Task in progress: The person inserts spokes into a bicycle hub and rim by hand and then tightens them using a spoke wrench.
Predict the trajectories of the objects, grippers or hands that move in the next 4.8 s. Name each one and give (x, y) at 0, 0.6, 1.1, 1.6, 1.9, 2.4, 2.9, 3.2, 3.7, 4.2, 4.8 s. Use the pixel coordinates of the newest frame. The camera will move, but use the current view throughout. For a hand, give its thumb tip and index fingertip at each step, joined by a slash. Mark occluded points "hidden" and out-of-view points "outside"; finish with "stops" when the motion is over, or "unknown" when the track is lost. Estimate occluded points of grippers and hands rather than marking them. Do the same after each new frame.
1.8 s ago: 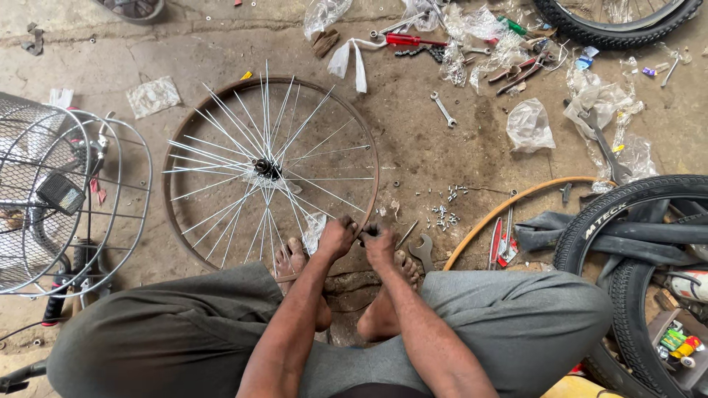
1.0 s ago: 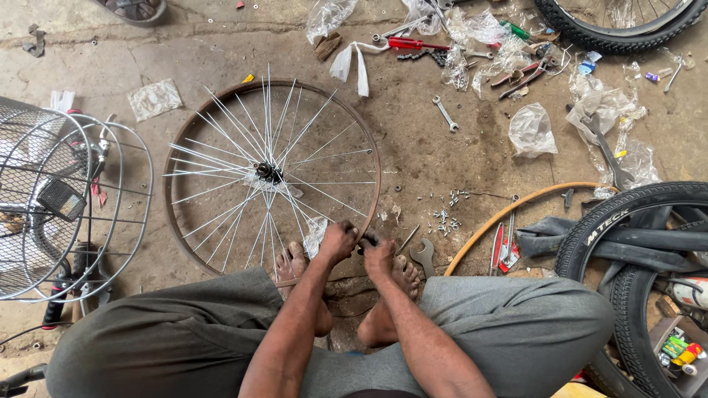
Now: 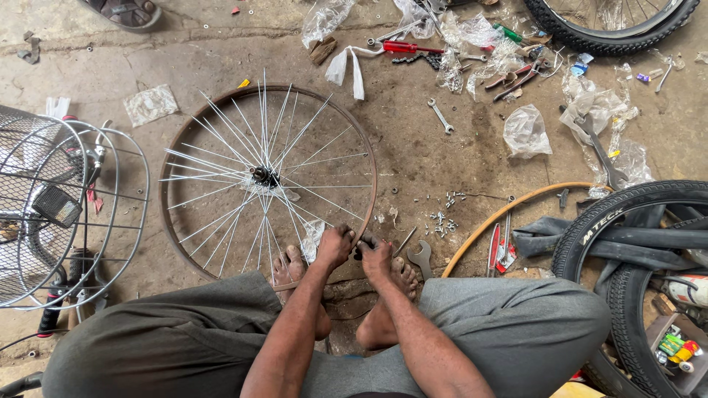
rusty bicycle wheel rim with hub and silver spokes: (267, 181) (268, 180) (270, 177) (269, 175) (269, 175) (271, 176) (271, 175) (270, 179) (270, 177) (279, 183) (297, 160)
left hand: (352, 232)/(349, 233) (354, 231)/(352, 234) (355, 227)/(352, 230) (355, 227)/(353, 230) (355, 227)/(353, 230) (359, 230)/(351, 232) (357, 229)/(347, 233) (357, 234)/(348, 233) (356, 232)/(348, 236) (356, 248)/(351, 254) (319, 247)/(312, 249)
right hand: (360, 244)/(360, 237) (361, 244)/(358, 239) (361, 240)/(360, 237) (362, 238)/(361, 234) (361, 238)/(364, 229) (362, 238)/(360, 234) (359, 237)/(358, 234) (360, 239)/(358, 237) (362, 243)/(359, 241) (386, 227)/(384, 227) (384, 218)/(385, 219)

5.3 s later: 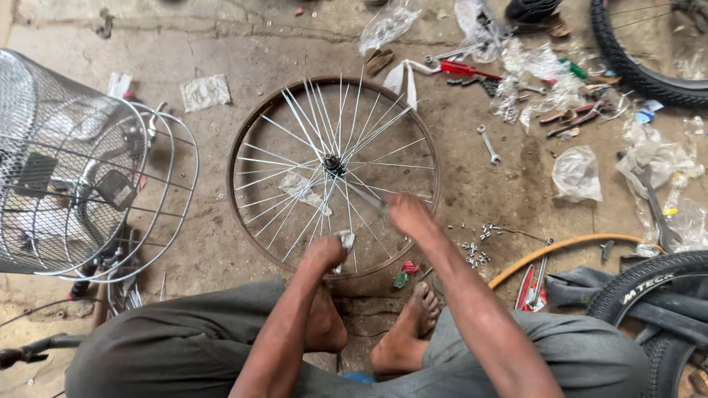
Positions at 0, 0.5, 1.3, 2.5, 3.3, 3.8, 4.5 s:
rusty bicycle wheel rim with hub and silver spokes: (333, 174) (340, 168) (331, 164) (351, 172) (350, 173) (358, 180) (361, 181)
left hand: (344, 249)/(336, 249) (351, 198)/(347, 203) (347, 190)/(348, 184) (398, 245)/(395, 243) (404, 245)/(398, 249) (414, 252)/(412, 252) (417, 250)/(413, 251)
right hand: (394, 206)/(388, 204) (354, 165)/(352, 170) (394, 259)/(396, 252) (481, 254)/(482, 249) (498, 262)/(499, 257) (425, 259)/(426, 256) (426, 264)/(427, 261)

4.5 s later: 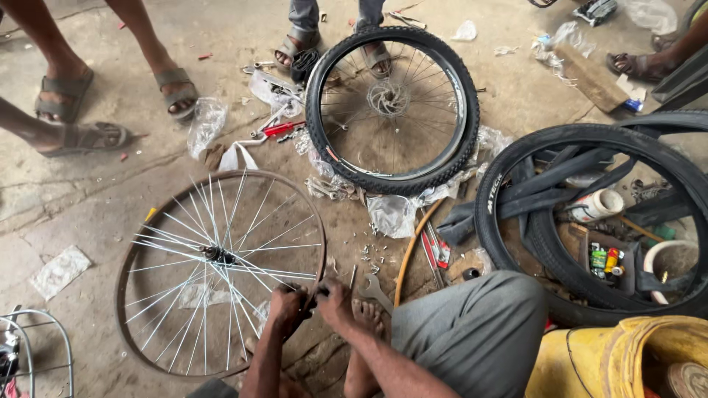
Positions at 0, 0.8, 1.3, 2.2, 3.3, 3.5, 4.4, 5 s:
left hand: (304, 286)/(304, 290) (303, 288)/(303, 294) (303, 289)/(303, 294) (303, 289)/(302, 297) (310, 302)/(310, 305) (307, 295)/(306, 298) (312, 287)/(306, 296) (310, 293)/(305, 296)
right hand: (320, 293)/(319, 290) (318, 295)/(316, 295) (320, 299)/(318, 296) (310, 305)/(311, 301) (314, 302)/(313, 297) stops

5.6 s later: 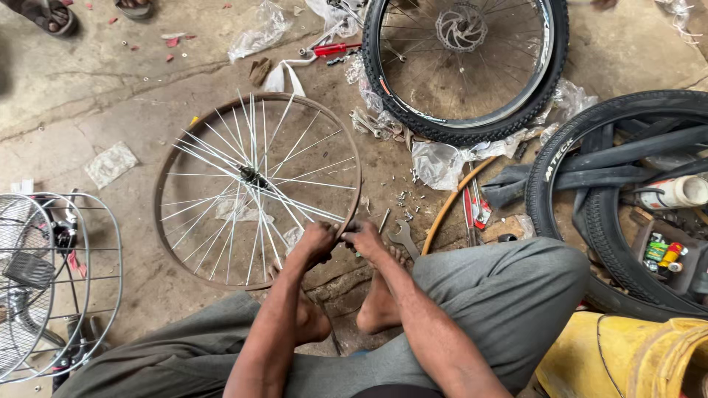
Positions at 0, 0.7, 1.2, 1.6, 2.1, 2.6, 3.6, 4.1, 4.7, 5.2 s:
rusty bicycle wheel rim with hub and silver spokes: (256, 185) (245, 203) (239, 199) (249, 188) (249, 192) (252, 195) (251, 193) (252, 197) (255, 201) (254, 195)
left hand: (338, 226)/(332, 240) (320, 238)/(314, 237) (326, 237)/(324, 247) (333, 220)/(332, 231) (338, 219)/(340, 229) (342, 219)/(343, 228) (341, 219)/(342, 224) (339, 227)/(338, 234) stops
right hand: (342, 235)/(342, 233) (361, 221)/(357, 217) (350, 229)/(350, 227) (344, 234)/(344, 227) (352, 231)/(350, 226) (345, 234)/(344, 230) (346, 233)/(346, 227) (343, 239)/(345, 232) (345, 238)/(342, 235) (345, 232)/(344, 230)

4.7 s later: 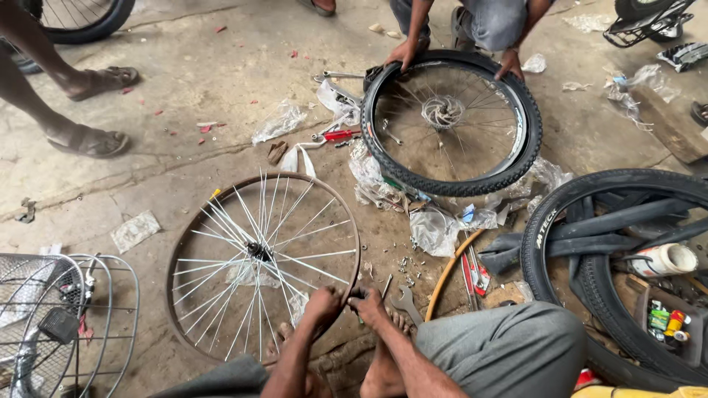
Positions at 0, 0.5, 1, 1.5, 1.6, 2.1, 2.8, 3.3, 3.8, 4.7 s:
rusty bicycle wheel rim with hub and silver spokes: (261, 260) (261, 254) (261, 258) (258, 259) (260, 258) (256, 268) (250, 269) (246, 266) (251, 267) (261, 266)
left hand: (341, 290)/(336, 295) (339, 288)/(337, 295) (343, 290)/(339, 296) (341, 287)/(337, 295) (341, 291)/(342, 297) (301, 335)/(296, 338) (271, 278)/(271, 275) (257, 258)/(263, 255) (278, 277)/(281, 276) (322, 322)/(319, 327)
right hand: (344, 298)/(342, 296) (344, 292)/(343, 290) (347, 296)/(346, 295) (345, 296)/(343, 295) (345, 297)/(345, 296) (371, 276)/(371, 272) (357, 280)/(357, 279) (354, 282)/(354, 281) (352, 284)/(353, 285) (361, 275)/(360, 275)

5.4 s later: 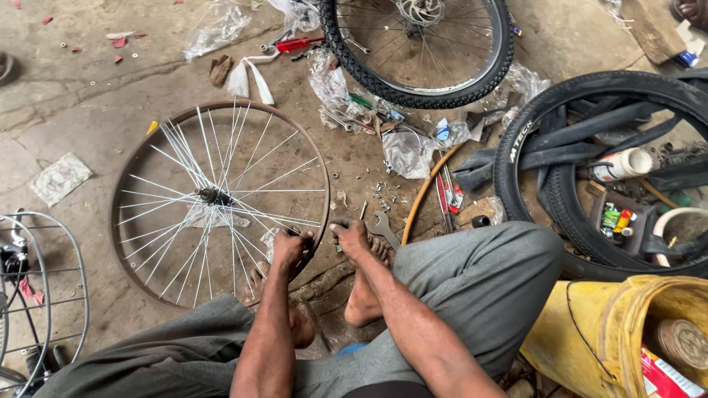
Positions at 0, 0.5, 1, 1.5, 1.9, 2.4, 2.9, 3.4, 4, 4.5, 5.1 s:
left hand: (309, 238)/(300, 235) (314, 227)/(309, 232) (315, 224)/(310, 232) (315, 221)/(313, 228) (315, 220)/(307, 223) (316, 239)/(314, 239) (319, 222)/(317, 233) (318, 227)/(316, 232) stops
right hand: (332, 230)/(332, 222) (328, 236)/(329, 232) (326, 238)/(325, 233) (322, 236)/(325, 227) (325, 232)/(325, 226) (323, 240)/(321, 234) (324, 235)/(325, 228) (323, 239)/(322, 233) (323, 242)/(323, 236) (324, 241)/(324, 236) (319, 237)/(323, 230)

